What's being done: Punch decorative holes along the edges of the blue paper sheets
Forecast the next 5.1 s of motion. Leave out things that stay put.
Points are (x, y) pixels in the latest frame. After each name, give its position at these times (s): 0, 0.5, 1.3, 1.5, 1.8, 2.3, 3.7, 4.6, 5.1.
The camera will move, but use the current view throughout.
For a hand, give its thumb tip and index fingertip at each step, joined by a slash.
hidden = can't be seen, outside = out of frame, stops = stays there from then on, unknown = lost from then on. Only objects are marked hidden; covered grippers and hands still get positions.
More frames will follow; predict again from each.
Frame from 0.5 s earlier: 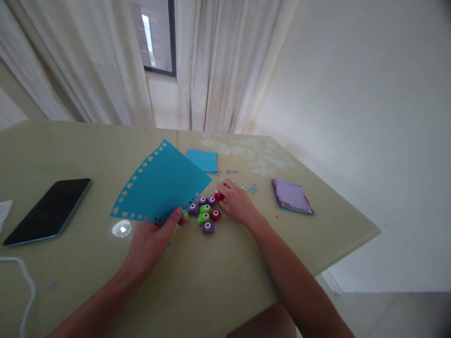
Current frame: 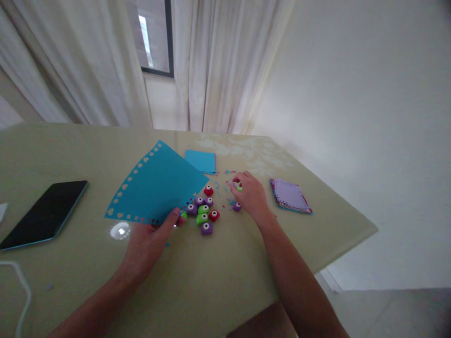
blue paper sheet with punched edges: (156, 186) (156, 186) (158, 187) (164, 189) (168, 190) (172, 190) (162, 182) stops
green craft punch: (239, 187) (227, 182) (205, 196) (205, 194) (207, 193) (206, 197) (218, 201) stops
purple craft punch: (237, 206) (237, 206) hidden hidden hidden hidden (238, 198) (212, 200) (210, 199)
right hand: (231, 184)/(232, 184) (225, 183)/(222, 179) (210, 186)/(205, 194) (210, 185)/(209, 195) (207, 191)/(207, 193) (204, 195)/(210, 200) (237, 201)/(234, 198) (204, 200)/(209, 196) (201, 206)/(210, 199)

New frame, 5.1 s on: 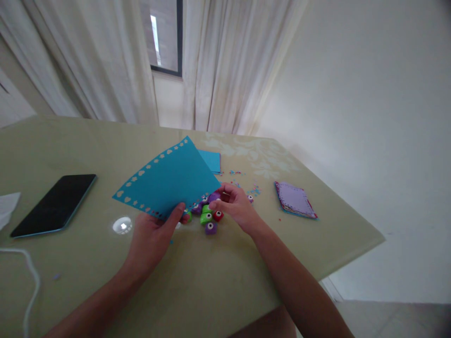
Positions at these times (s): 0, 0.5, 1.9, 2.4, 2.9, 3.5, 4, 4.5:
blue paper sheet with punched edges: (171, 180) (171, 180) (181, 185) (172, 181) (171, 182) (172, 182) (176, 184) (178, 185)
purple craft punch: (214, 199) (213, 199) (217, 197) (232, 200) (231, 202) hidden hidden hidden
purple craft punch: (250, 199) (250, 199) (250, 199) (248, 198) (247, 197) (220, 196) (217, 190) (219, 191)
right hand: (206, 206)/(214, 198) (204, 208)/(212, 200) (212, 193)/(212, 196) (227, 199)/(228, 204) (246, 200)/(244, 197) (219, 189)/(218, 195) (221, 187)/(217, 186) (219, 189)/(218, 188)

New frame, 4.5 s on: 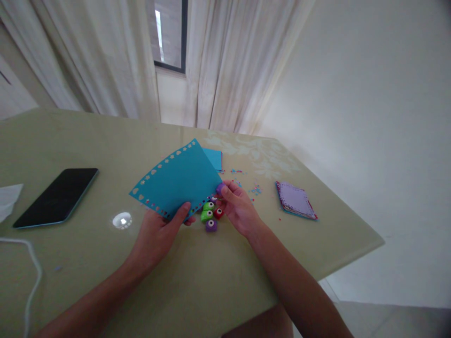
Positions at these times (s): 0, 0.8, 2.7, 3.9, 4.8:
blue paper sheet with punched edges: (180, 181) (175, 177) hidden (198, 168) (170, 177)
red craft punch: (215, 191) (215, 191) hidden hidden (225, 171)
bunch of colorful craft punches: (211, 214) (211, 214) (216, 209) (218, 207) (243, 193)
left hand: (193, 202)/(189, 208) (189, 199)/(185, 204) (215, 229)/(209, 194) (191, 205)/(185, 188) unknown
right hand: (221, 187)/(219, 186) (227, 180)/(223, 173) unknown

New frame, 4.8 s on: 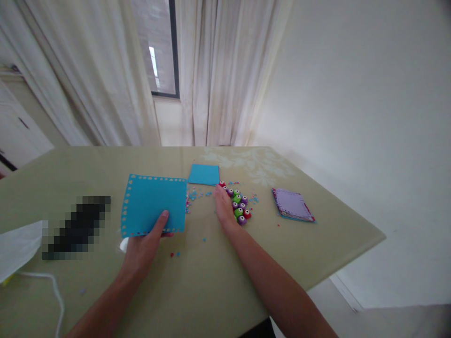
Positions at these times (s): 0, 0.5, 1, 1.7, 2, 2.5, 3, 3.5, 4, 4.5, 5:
blue paper sheet with punched edges: (173, 198) (161, 203) (153, 203) (150, 204) (155, 205) (162, 205) (160, 206) (154, 205) stops
purple craft punch: hidden hidden (212, 199) (197, 207) (195, 209) (194, 215) (193, 216) (192, 213) (194, 207) (194, 207) hidden
red craft punch: hidden hidden hidden (227, 195) (227, 195) (227, 195) (227, 195) (227, 195) (227, 195) (223, 198) (193, 210)
right hand: (212, 189)/(213, 184) (223, 191)/(221, 185) (212, 202)/(212, 198) (193, 206)/(196, 208) (191, 208)/(195, 211) (187, 220)/(189, 218) (185, 221)/(189, 220) (187, 215)/(190, 211) (205, 205)/(201, 196) (223, 198)/(222, 195) (194, 204)/(191, 209)

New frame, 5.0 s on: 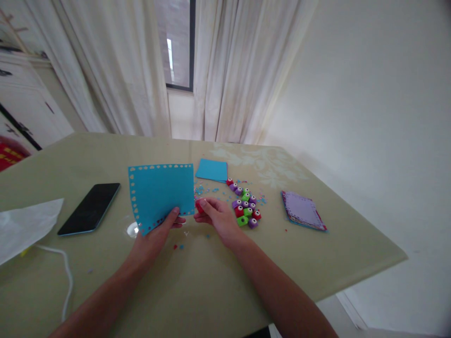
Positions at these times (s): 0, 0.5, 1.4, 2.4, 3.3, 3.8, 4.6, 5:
blue paper sheet with punched edges: (161, 194) (165, 194) (165, 194) (163, 195) (168, 198) (172, 199) stops
left hand: (180, 209)/(179, 215) (180, 209)/(183, 217) (180, 210)/(184, 218) (180, 210)/(183, 217) (184, 212)/(185, 216) (186, 214)/(185, 217) stops
right hand: (201, 199)/(197, 204) (196, 207)/(199, 199) (198, 204)/(199, 200) (198, 206)/(199, 201) (197, 207)/(197, 202) (197, 206)/(198, 203) (193, 212)/(196, 209) (192, 212)/(197, 213)

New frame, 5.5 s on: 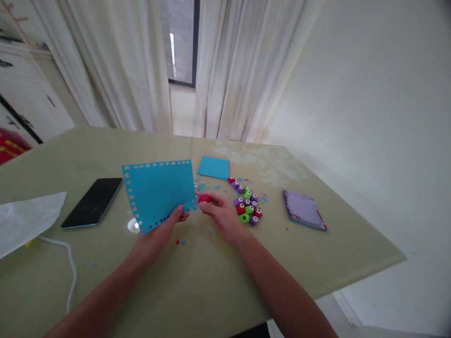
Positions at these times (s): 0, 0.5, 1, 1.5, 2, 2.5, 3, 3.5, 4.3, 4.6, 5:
blue paper sheet with punched edges: (161, 192) (160, 192) (159, 193) (159, 193) (159, 193) (160, 193) (161, 193) (164, 194) (167, 195) (172, 195) (175, 198)
purple craft punch: (238, 201) (238, 201) (238, 200) (237, 199) (213, 197) (206, 200) (206, 198) (204, 199) (204, 202) (201, 205) (203, 207)
left hand: (183, 205)/(184, 210) (181, 204)/(182, 211) (180, 205)/(181, 211) (180, 207)/(182, 214) (180, 206)/(182, 215) (181, 206)/(182, 212) (181, 206)/(183, 212) (184, 207)/(184, 213) (185, 208)/(185, 214) (186, 210)/(186, 216) (190, 213)/(189, 216)
right hand: (200, 203)/(200, 196) (212, 198)/(210, 195) (235, 192)/(237, 184) (235, 203)/(234, 200) (213, 194)/(209, 195) (208, 195)/(205, 193) (206, 197)/(206, 194) (206, 197)/(205, 193) (203, 202)/(202, 194) (199, 208)/(200, 198) (198, 208)/(200, 203)

